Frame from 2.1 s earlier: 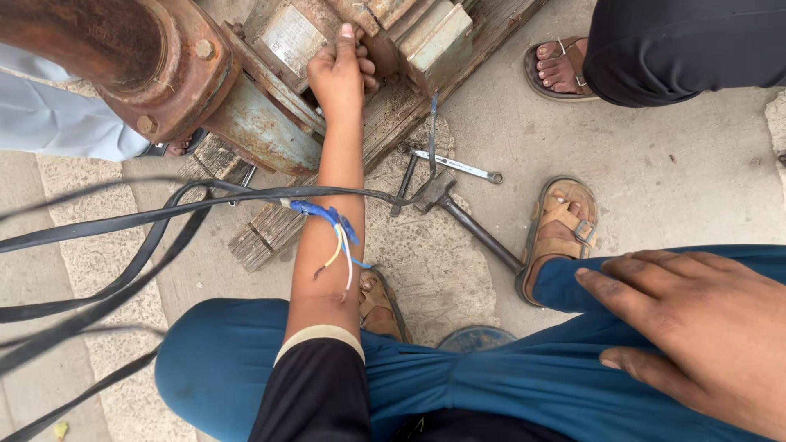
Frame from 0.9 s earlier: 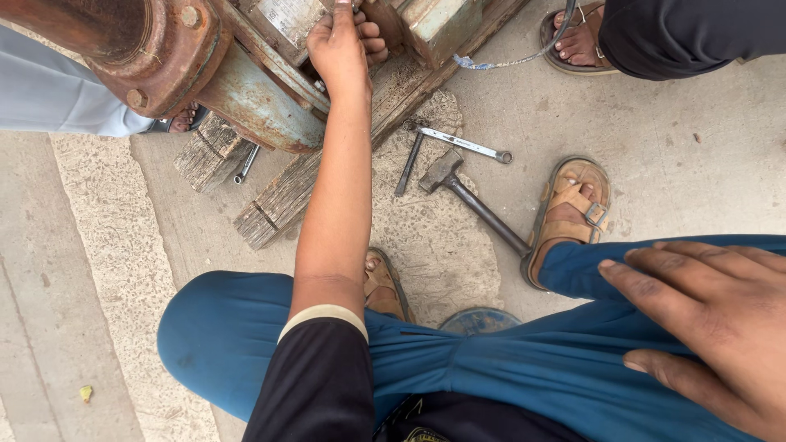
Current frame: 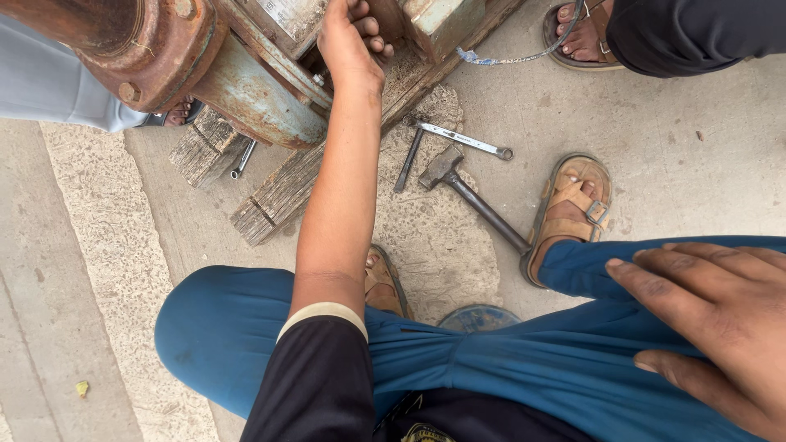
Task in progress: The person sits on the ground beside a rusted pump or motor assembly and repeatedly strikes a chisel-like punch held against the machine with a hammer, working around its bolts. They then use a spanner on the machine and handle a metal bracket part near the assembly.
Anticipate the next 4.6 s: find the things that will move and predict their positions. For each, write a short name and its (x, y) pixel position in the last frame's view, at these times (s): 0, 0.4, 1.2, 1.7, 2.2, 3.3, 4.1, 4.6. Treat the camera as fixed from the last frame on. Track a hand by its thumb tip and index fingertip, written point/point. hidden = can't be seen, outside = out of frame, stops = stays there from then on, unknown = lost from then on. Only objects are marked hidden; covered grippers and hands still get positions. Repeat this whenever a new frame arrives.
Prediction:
steel hammer: (469, 196) (469, 196) (469, 196) (469, 196) (469, 196) (476, 204) (490, 193) (503, 198)
dark steel chisel: (409, 160) (409, 160) (409, 160) (409, 160) (409, 160) (423, 150) (476, 124) (478, 132)
left hand: outside/(362, 16) outside/(361, 15) (328, 7)/(358, 29) (284, 232)/(271, 229) (189, 73)/(191, 91) (424, 168)/(426, 152) (463, 129)/(465, 119) (470, 132)/(465, 119)
right hand: (646, 358)/(620, 263) (642, 362)/(617, 269) (636, 381)/(602, 276) (629, 324)/(586, 248) (607, 286)/(611, 233) (476, 223)/(488, 213) (518, 222)/(526, 212) (533, 217)/(541, 213)

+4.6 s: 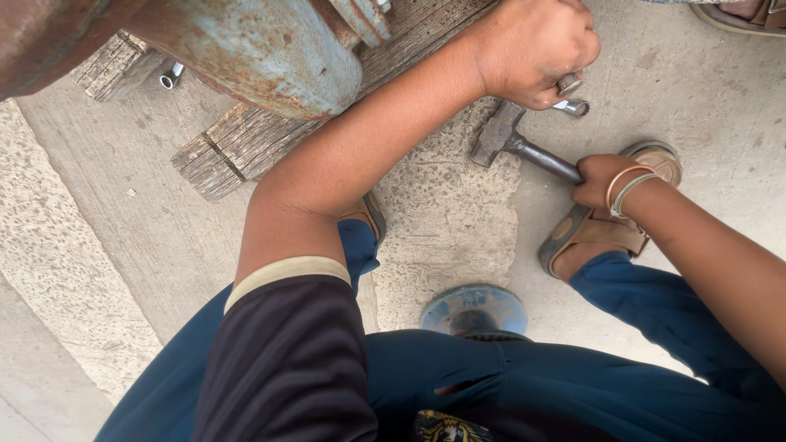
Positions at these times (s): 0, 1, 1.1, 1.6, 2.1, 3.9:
steel hammer: (534, 153) (539, 152) (537, 150) (522, 142) (523, 139) (510, 139)
dark steel chisel: (566, 83) (570, 67) (568, 58) (562, 20) (468, 51) hidden
left hand: (557, 82)/(559, 61) (565, 56)/(558, 44) (570, 54)/(560, 34) outside (489, 5)/outside unknown
right hand: (574, 194)/(580, 186) (590, 193)/(599, 192) (588, 188)/(597, 187) (528, 157)/(534, 139) (520, 157)/(528, 141) (519, 162)/(523, 151)

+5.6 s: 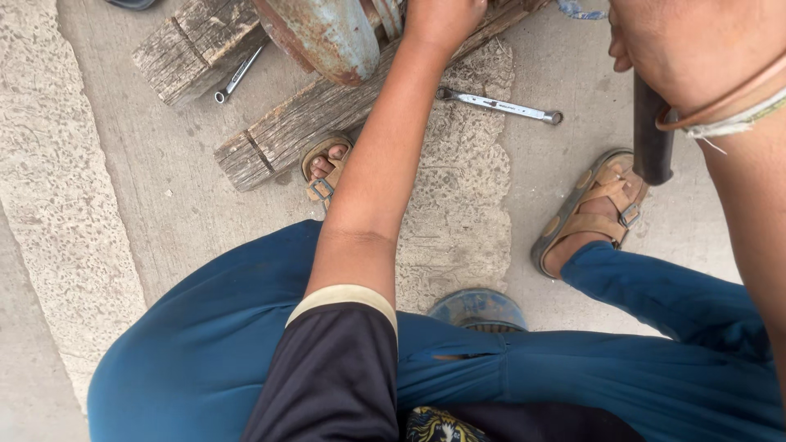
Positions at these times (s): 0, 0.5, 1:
steel hammer: (652, 104) (665, 118) (538, 117)
right hand: (609, 17)/(621, 31) (613, 37)/(606, 62) (527, 134)/(552, 130)

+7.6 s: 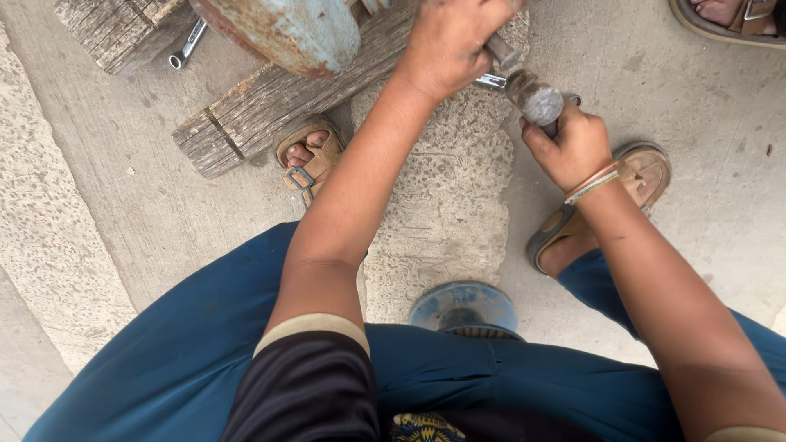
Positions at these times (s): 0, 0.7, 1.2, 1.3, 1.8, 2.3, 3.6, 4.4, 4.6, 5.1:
steel hammer: (540, 106) (517, 105) (518, 100) (518, 99) (519, 97) (515, 89) (686, 51) (627, 37) (644, 29) (606, 13)
dark steel chisel: (499, 50) (536, 37) (549, 43) (548, 44) (541, 38) outside hidden (546, 32) (555, 6) outside
left hand: (494, 37)/(515, 10) (545, 35)/(538, 21) (564, 43)/(557, 24) (559, 46)/(554, 25) (551, 40)/(543, 20) (573, 7)/outside unknown
right hand: (526, 124)/(547, 118) (512, 138)/(537, 137) (511, 134)/(538, 138) (511, 133)/(539, 138) (513, 131)/(537, 133) (511, 130)/(531, 135) (649, 102)/(660, 78) (599, 98)/(616, 66) (603, 97)/(621, 70) (609, 99)/(619, 78)

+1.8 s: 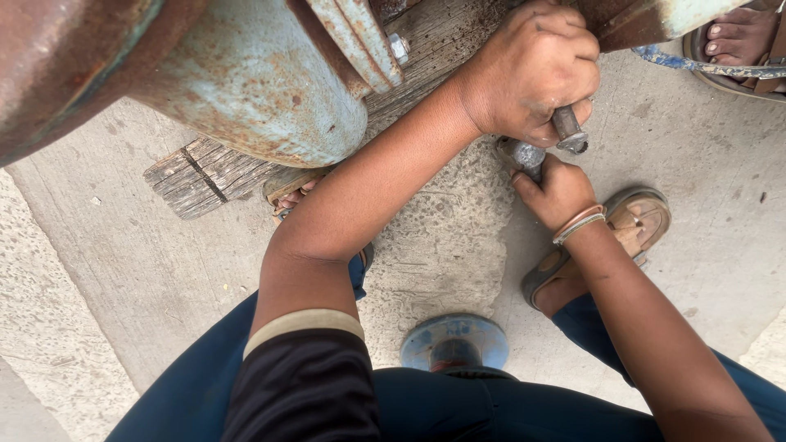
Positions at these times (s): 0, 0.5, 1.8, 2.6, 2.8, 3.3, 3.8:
steel hammer: (529, 160) (527, 154) (749, 216) (666, 151) (686, 148) (660, 154) (616, 157)
dark steel chisel: (565, 124) (576, 93) hidden (572, 122) (586, 100) (535, 53) (497, 110)
left hand: (570, 112)/(563, 92) (599, 87)/(568, 67) unknown
right hand: (515, 174)/(538, 175) (513, 175)/(532, 177) (671, 192)/(685, 170) (611, 164)/(632, 137) (616, 165)/(638, 143) (628, 183)/(641, 162) (593, 168)/(606, 164)

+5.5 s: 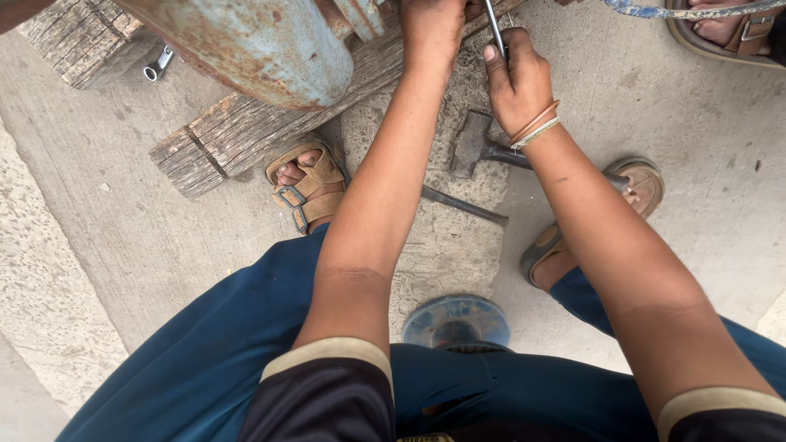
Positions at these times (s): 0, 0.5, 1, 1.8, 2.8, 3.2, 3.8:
dark steel chisel: (464, 205) (464, 205) (464, 205) (467, 216) (561, 94) (535, 89) (525, 68)
silver ring spanner: (494, 25) (516, 61) (552, 54) (597, 45) stops
right hand: (487, 47)/(497, 46) (527, 68)/(500, 107) (550, 68)/(524, 64) (527, 170)/(530, 146) (498, 161)/(518, 143) (499, 164)/(514, 148) (496, 162)/(509, 148)

